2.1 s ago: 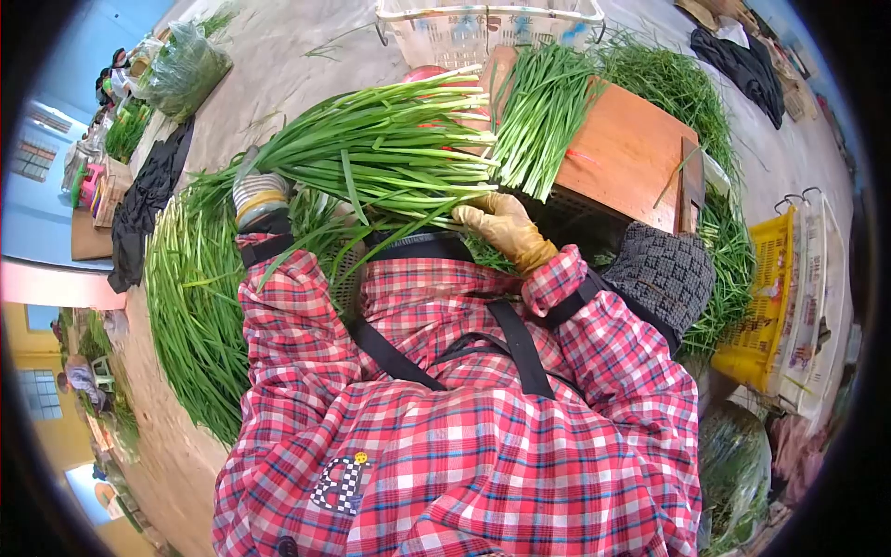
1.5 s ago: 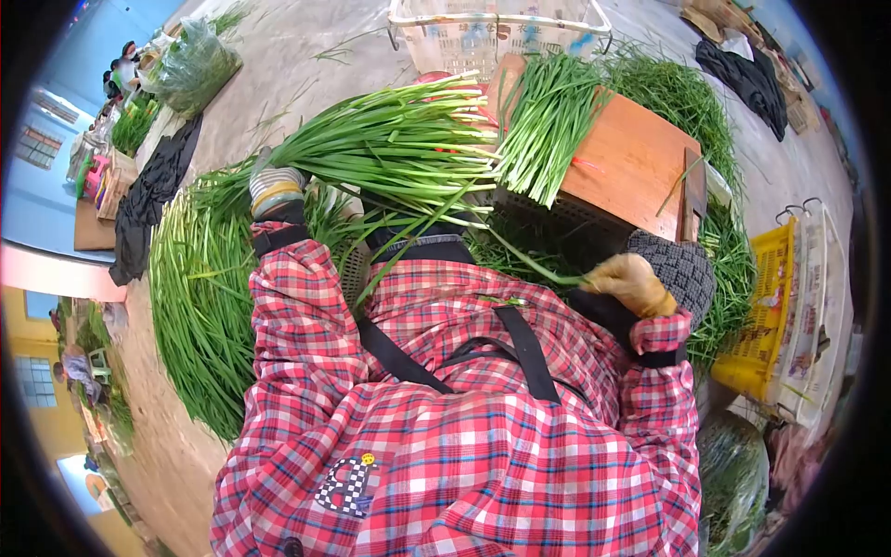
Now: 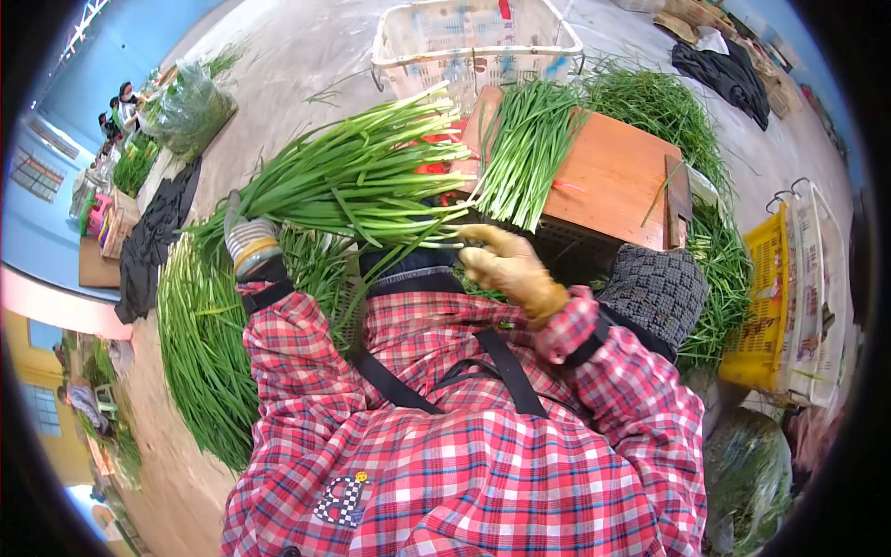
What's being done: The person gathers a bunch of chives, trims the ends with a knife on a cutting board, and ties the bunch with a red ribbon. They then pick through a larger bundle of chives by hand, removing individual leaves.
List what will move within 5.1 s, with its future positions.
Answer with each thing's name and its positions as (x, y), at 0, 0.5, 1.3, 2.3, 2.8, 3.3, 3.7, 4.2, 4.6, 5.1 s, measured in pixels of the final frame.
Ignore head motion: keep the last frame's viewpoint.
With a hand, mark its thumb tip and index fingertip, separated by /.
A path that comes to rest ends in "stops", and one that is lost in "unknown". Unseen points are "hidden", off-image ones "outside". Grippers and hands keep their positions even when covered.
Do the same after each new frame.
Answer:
bunch of green chives: (348, 174) (342, 173) (359, 197) (359, 201) (351, 190) (354, 201) (350, 218) (341, 189) (342, 185) (342, 182)
single chive leaf: (397, 255) (461, 344) hidden hidden hidden hidden hidden hidden hidden hidden
single chive leaf: hidden hidden hidden hidden hidden hidden (450, 280) (480, 318) stops
left hand: (250, 200)/(246, 186) (218, 186)/(233, 178) (238, 157)/(258, 155) (245, 163)/(257, 159) (242, 171)/(252, 163) (240, 161)/(257, 161) (235, 169)/(253, 169) (224, 175)/(240, 163) (231, 186)/(226, 167) (227, 179)/(237, 174)
right hand: (465, 253)/(458, 238) (533, 259)/(529, 280) (484, 216)/(482, 203) (486, 257)/(485, 253) (497, 229)/(496, 195) (444, 225)/(449, 209) (539, 302)/(553, 298) (495, 265)/(502, 233) (471, 226)/(461, 213) (514, 205)/(494, 212)

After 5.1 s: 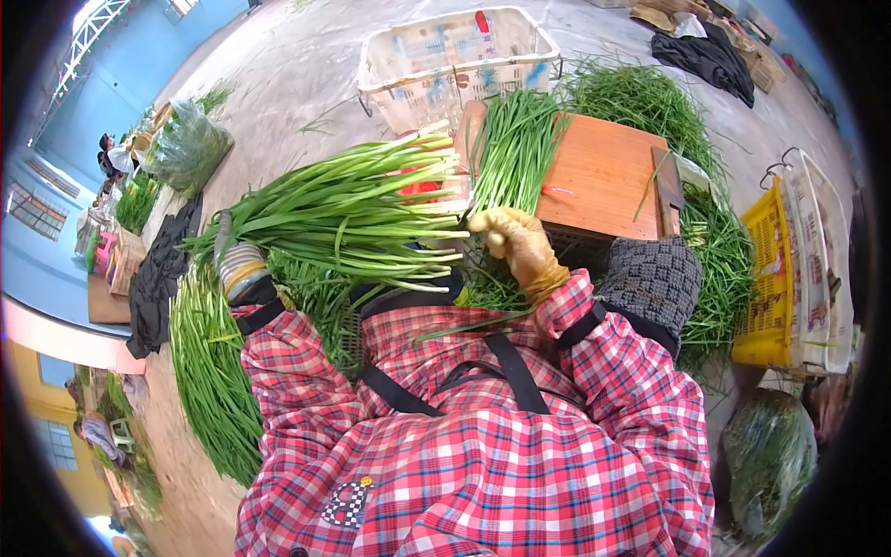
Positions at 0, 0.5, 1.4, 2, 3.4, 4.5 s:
bunch of green chives: (337, 209) (334, 210) (339, 209) (356, 212) (312, 254) (315, 266)
left hand: (228, 215)/(238, 209) (235, 237)/(226, 217) (234, 225)/(240, 215) (250, 212)/(252, 200) (194, 236)/(204, 195) (195, 238)/(202, 202)
right hand: (494, 215)/(477, 224) (470, 278)/(459, 272) (435, 233)/(426, 213) (462, 245)/(451, 227) (496, 251)/(487, 244) (555, 299)/(554, 298)

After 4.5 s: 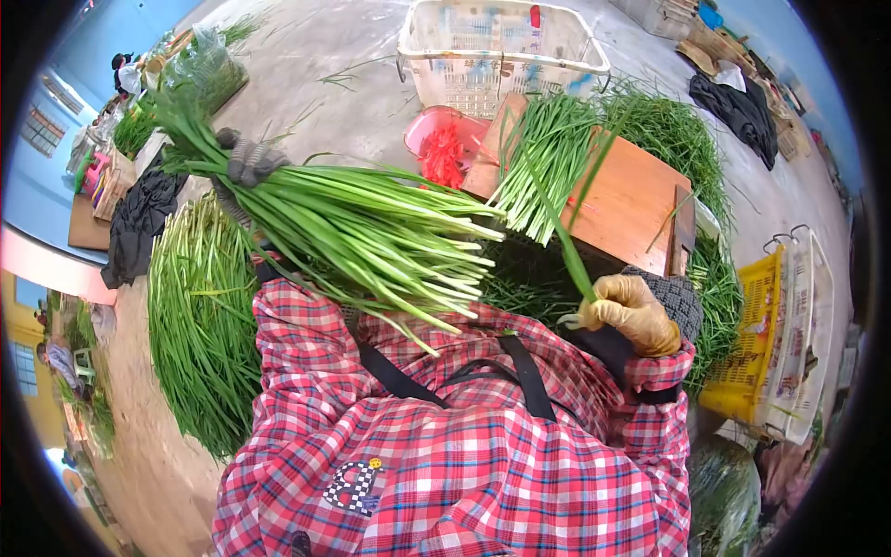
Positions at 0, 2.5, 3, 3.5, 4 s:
left hand: (213, 172)/(231, 131) (214, 163)/(234, 113) (217, 172)/(231, 127) unknown
right hand: (593, 316)/(586, 313) (448, 299)/(446, 292) (478, 305)/(476, 313) (461, 309)/(457, 288) (438, 303)/(440, 307)

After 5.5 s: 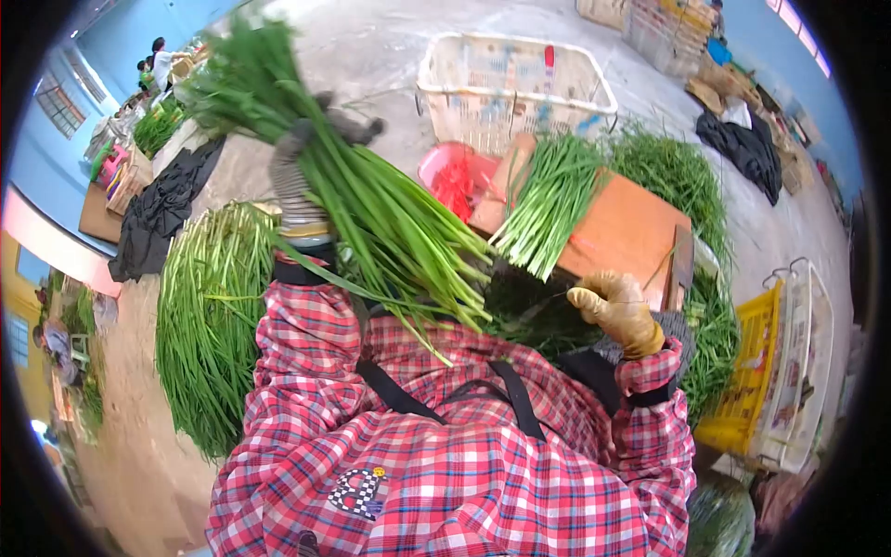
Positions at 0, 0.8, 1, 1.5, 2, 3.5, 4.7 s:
bunch of green chives: (348, 188) (689, 187) (714, 198) (714, 240) (603, 256) (564, 318) (573, 307)
left hand: (303, 126)/(333, 100) (693, 165)/(712, 76) (435, 239)/(455, 268) (636, 177)/(684, 196) (539, 295)/(562, 283) (507, 310)/(514, 320) (525, 306)/(535, 317)
right hand: (571, 302)/(573, 299) (710, 142)/(726, 123) (781, 170)/(808, 161) (701, 229)/(723, 218) (518, 373)/(504, 346) (669, 348)/(669, 347) (656, 325)/(649, 317)

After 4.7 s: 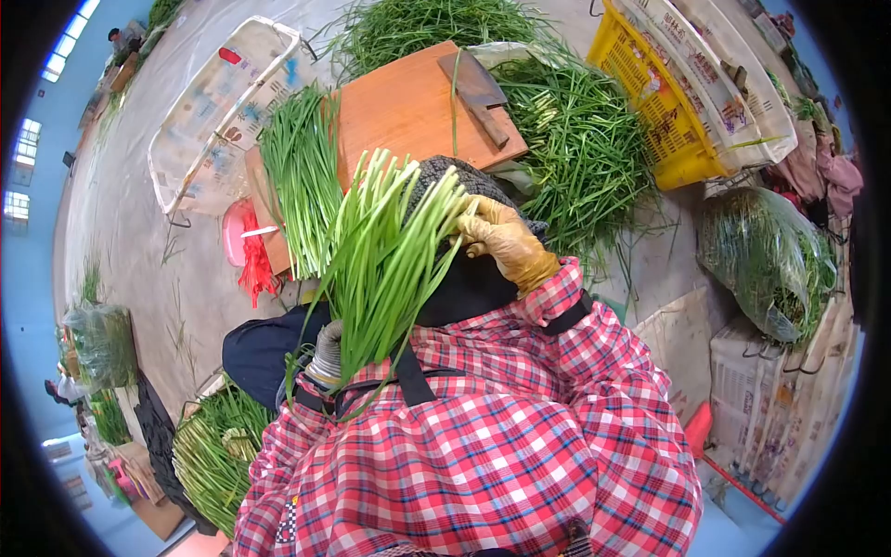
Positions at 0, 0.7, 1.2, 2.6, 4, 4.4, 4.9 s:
bunch of green chives: (386, 272) (391, 270) (402, 266) (402, 293) (405, 287) (423, 307) (409, 320)
left hand: (342, 325)/(364, 318) (339, 323)/(364, 315) (375, 336)/(373, 300) (373, 335)/(368, 299) (362, 310)/(369, 278) (384, 355)/(381, 308) (390, 363)/(400, 311)
right hand: (461, 219)/(452, 214) (463, 224)/(455, 224) (670, 129)/(659, 121) (510, 225)/(518, 180) (529, 267)/(536, 227) (514, 255)/(485, 193) (464, 257)/(462, 156)

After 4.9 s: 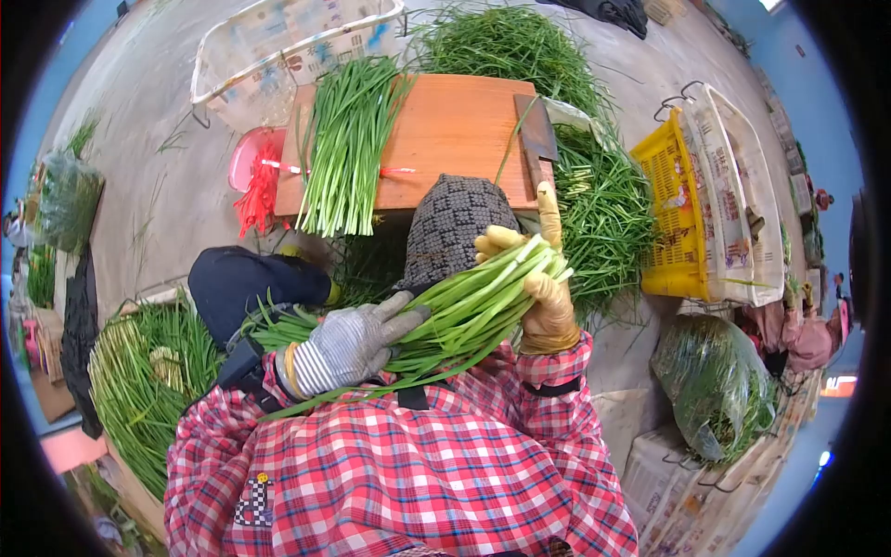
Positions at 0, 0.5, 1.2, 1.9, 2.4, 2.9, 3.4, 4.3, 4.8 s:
bunch of green chives: (439, 317) (563, 228) (636, 210) (517, 212) (474, 227) (644, 188) (550, 167) (451, 193) (508, 206)
left hand: (388, 351)/(422, 306) (318, 309)/(340, 287) (401, 324)/(443, 321) (468, 222)/(488, 232) (491, 244)/(488, 259) (491, 316)/(505, 299) (446, 190)/(497, 197) (380, 277)/(417, 264) (422, 295)/(416, 226)
right hand: (540, 282)/(543, 197) (777, 187)/(797, 139) (763, 168)/(761, 135) (606, 257)/(691, 177) (532, 291)/(634, 196) (773, 180)/(800, 158) (423, 239)/(379, 206) (332, 364)/(295, 355) (419, 276)/(430, 233)

